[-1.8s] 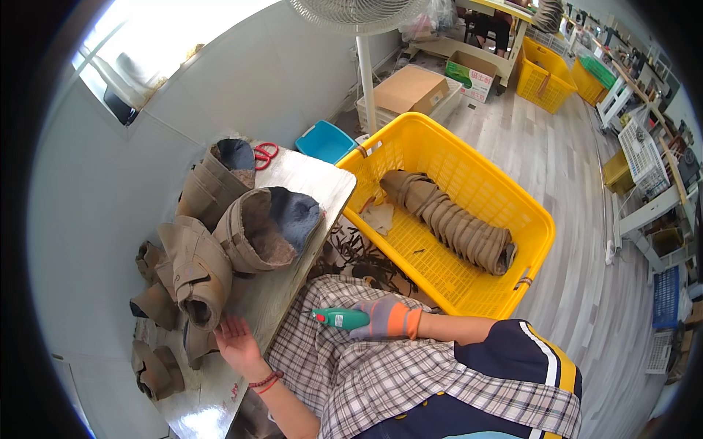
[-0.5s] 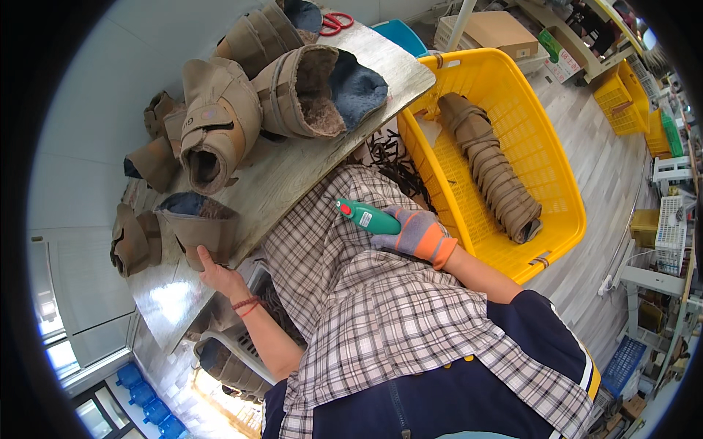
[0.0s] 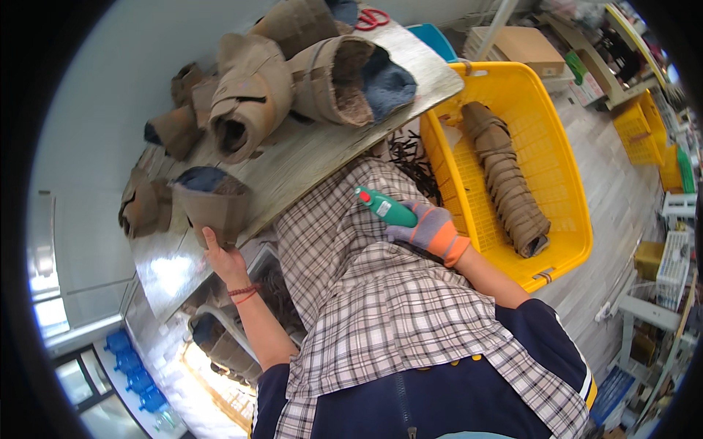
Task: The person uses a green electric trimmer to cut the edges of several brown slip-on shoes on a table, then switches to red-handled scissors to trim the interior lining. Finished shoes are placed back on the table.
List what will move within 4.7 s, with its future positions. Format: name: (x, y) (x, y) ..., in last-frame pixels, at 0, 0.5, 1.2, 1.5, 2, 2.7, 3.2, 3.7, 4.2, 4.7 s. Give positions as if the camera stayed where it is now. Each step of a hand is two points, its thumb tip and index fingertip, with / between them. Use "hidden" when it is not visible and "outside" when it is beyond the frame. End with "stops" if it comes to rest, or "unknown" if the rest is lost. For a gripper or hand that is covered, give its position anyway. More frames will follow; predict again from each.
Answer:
green electric trimmer: (388, 209) (385, 207) (384, 227) (380, 232) (384, 230) (380, 233) (371, 238) (343, 242) (339, 228) (330, 210)
brown fur-lined shoe upper: (213, 204) (209, 254) (254, 239) (260, 240) (267, 240) (270, 241) (269, 250) (226, 245) (227, 232) (227, 222)
left hand: (206, 231)/(206, 219) (167, 274)/(173, 258) (207, 248)/(220, 232) (215, 244)/(229, 230) (224, 248)/(233, 236) (229, 247)/(239, 233) (228, 258)/(237, 239) (241, 293)/(215, 258) (271, 271)/(256, 251) (278, 263)/(276, 243)
right hand: (391, 233)/(404, 208) (392, 234)/(399, 199) (394, 251)/(394, 213) (393, 252)/(391, 215) (397, 252)/(393, 213) (395, 253)/(392, 215) (386, 260)/(382, 219) (361, 271)/(350, 225) (355, 265)/(344, 220) (342, 252)/(343, 205)

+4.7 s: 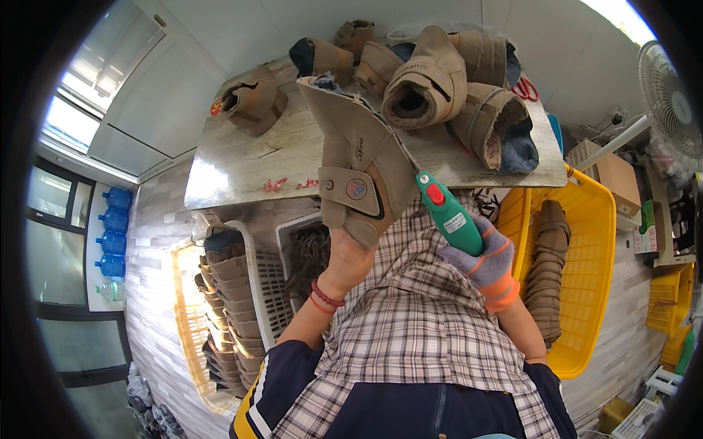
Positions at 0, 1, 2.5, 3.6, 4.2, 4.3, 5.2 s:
green electric trimmer: (449, 214) (486, 236) (486, 223) (465, 222) (445, 233) (441, 232) (427, 212)
brown fur-lined shoe upper: (360, 165) (299, 49) (301, 98) stops
brown fur-lined shoe upper: (426, 82) (426, 82) (302, 107) (350, 172) (351, 185) (349, 184) (328, 155)
left hand: (370, 229)/(384, 211) (315, 82)/(307, 68) (257, 118)/(268, 105) (288, 170)/(295, 164) (293, 180)/(300, 173) (290, 181)/(294, 175) (309, 214)/(302, 177)
right hand: (441, 252)/(458, 217) (475, 260)/(490, 244) (475, 250)/(495, 230) (464, 241)/(482, 210) (445, 252)/(464, 217) (440, 254)/(460, 216) (424, 253)/(439, 203)

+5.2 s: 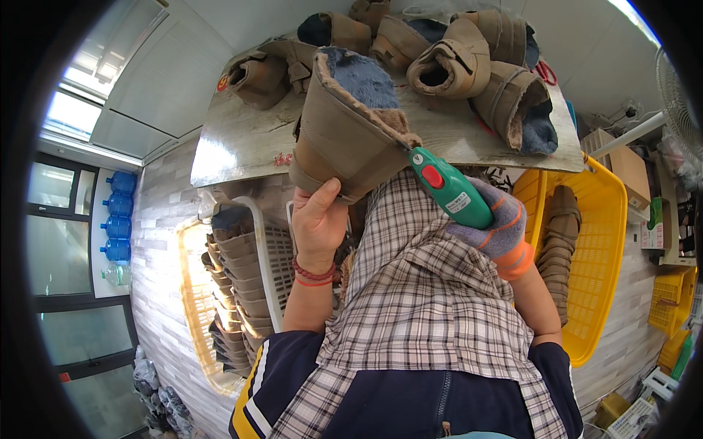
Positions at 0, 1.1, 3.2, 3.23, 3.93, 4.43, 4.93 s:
green electric trimmer: (450, 189) (482, 158) (488, 188) (487, 189) (470, 186) (465, 173) (467, 159)
brown fur-lined shoe upper: (349, 126) (394, 125) (302, 10) stops
brown fur-lined shoe upper: (449, 63) (449, 63) (373, 121) (372, 122) (373, 123) (363, 96) (372, 88)
left hand: (329, 188)/(322, 149) (394, 203)/(410, 184) (322, 106)/(338, 101) (323, 107)/(339, 102) (316, 111)/(341, 99) (321, 135)/(328, 100) (382, 158)/(386, 137)
right hand: (446, 231)/(463, 180) (474, 205)/(489, 170) (492, 208)/(512, 175) (491, 209)/(511, 175) (470, 212)/(493, 172) (457, 214)/(476, 166) (460, 204)/(477, 160)

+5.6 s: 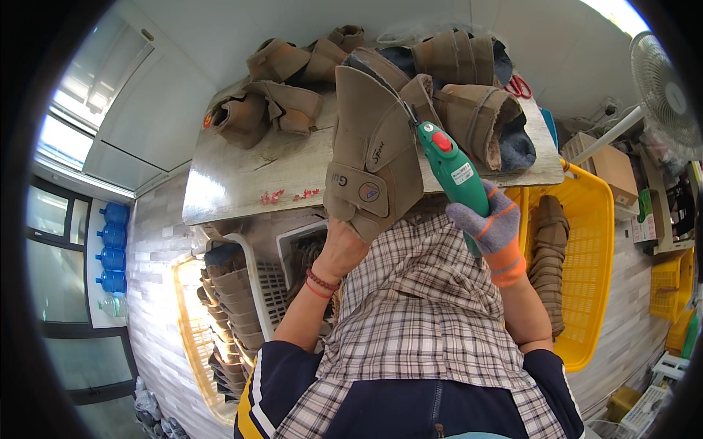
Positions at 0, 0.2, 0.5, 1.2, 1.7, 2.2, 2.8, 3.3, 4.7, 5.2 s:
green electric trimmer: (453, 170) (478, 183) (492, 204) (482, 198) (453, 206) (460, 213) (450, 213) (439, 209) (450, 165) (486, 193)
brown fur-lined shoe upper: (371, 151) (348, 103) (314, 39) (323, 64) stops
brown fur-lined shoe upper: (421, 99) (421, 99) (421, 99) (348, 115) (323, 159) (344, 163) (349, 173) (345, 159) (376, 157) (293, 22)
left hand: (376, 216)/(386, 199) (343, 174)/(340, 153) (315, 71)/(303, 66) (309, 113)/(321, 104) (278, 149)/(297, 141) (298, 151)/(318, 145) (301, 159)/(322, 151) (300, 169)/(311, 144) (370, 222)/(381, 203) (283, 50)/(270, 45)
right hand: (449, 210)/(460, 185) (468, 215)/(477, 196) (483, 230)/(493, 216) (474, 224)/(489, 202) (459, 224)/(477, 192) (463, 231)/(481, 199) (451, 235)/(470, 200) (438, 245)/(453, 199) (447, 201)/(457, 178) (478, 221)/(486, 205)

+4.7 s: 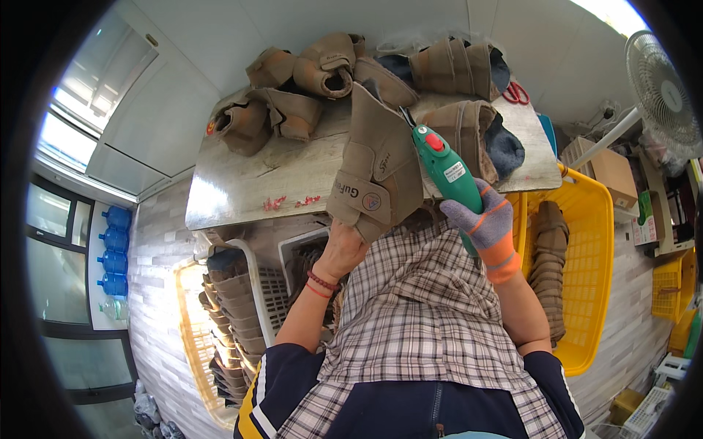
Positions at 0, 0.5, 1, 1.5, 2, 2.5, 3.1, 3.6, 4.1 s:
green electric trimmer: (447, 171) (483, 198) (488, 220) (483, 219) (482, 215) (470, 212) (467, 222) (448, 227) (429, 225)
brown fur-lined shoe upper: (375, 165) (295, 33) (332, 40) stops
brown fur-lined shoe upper: (383, 81) (383, 81) (383, 86) (372, 88) (355, 151) (251, 140) (320, 175) (332, 186) (308, 178)
left hand: (370, 228)/(380, 210) (285, 59)/(273, 55) (365, 88)/(363, 95) (340, 94)/(345, 87) (343, 158)/(335, 171) (201, 150)/(227, 121) (269, 155)/(279, 152) (281, 164)/(294, 160) (258, 196)/(273, 165)
right hand: (444, 207)/(454, 185) (476, 227)/(484, 211) (480, 243)/(489, 229) (475, 244)/(486, 229) (475, 242)/(484, 226) (462, 245)/(481, 212) (470, 243)/(491, 210) (452, 252)/(470, 212) (431, 258)/(448, 210)

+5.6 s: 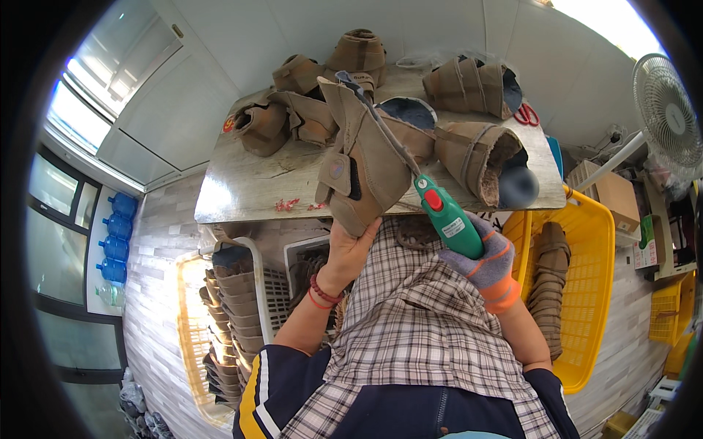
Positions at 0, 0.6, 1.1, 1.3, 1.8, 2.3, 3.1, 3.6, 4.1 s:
green electric trimmer: (448, 217) (456, 199) (453, 231) (444, 235) (449, 222) (459, 256) (463, 261) (461, 260) (455, 259)
brown fur-lined shoe upper: (365, 159) (375, 169) (364, 175) (368, 176) (377, 179) (305, 53) hidden hidden hidden
left hand: (376, 222)/(378, 204) (389, 231)/(395, 212) (358, 229)/(358, 203) (365, 230)/(366, 204) (386, 241)/(389, 223) (308, 91)/(291, 73) (350, 166)/(351, 164) (348, 164)/(350, 162) (343, 164)/(344, 161)
right hand: (442, 255)/(459, 213) (450, 239)/(466, 207) (447, 265)/(462, 229) (439, 271)/(454, 231) (445, 259)/(461, 224) (454, 279)/(470, 260) (464, 279)/(460, 275) (462, 274)/(459, 269) (459, 272)/(454, 264)

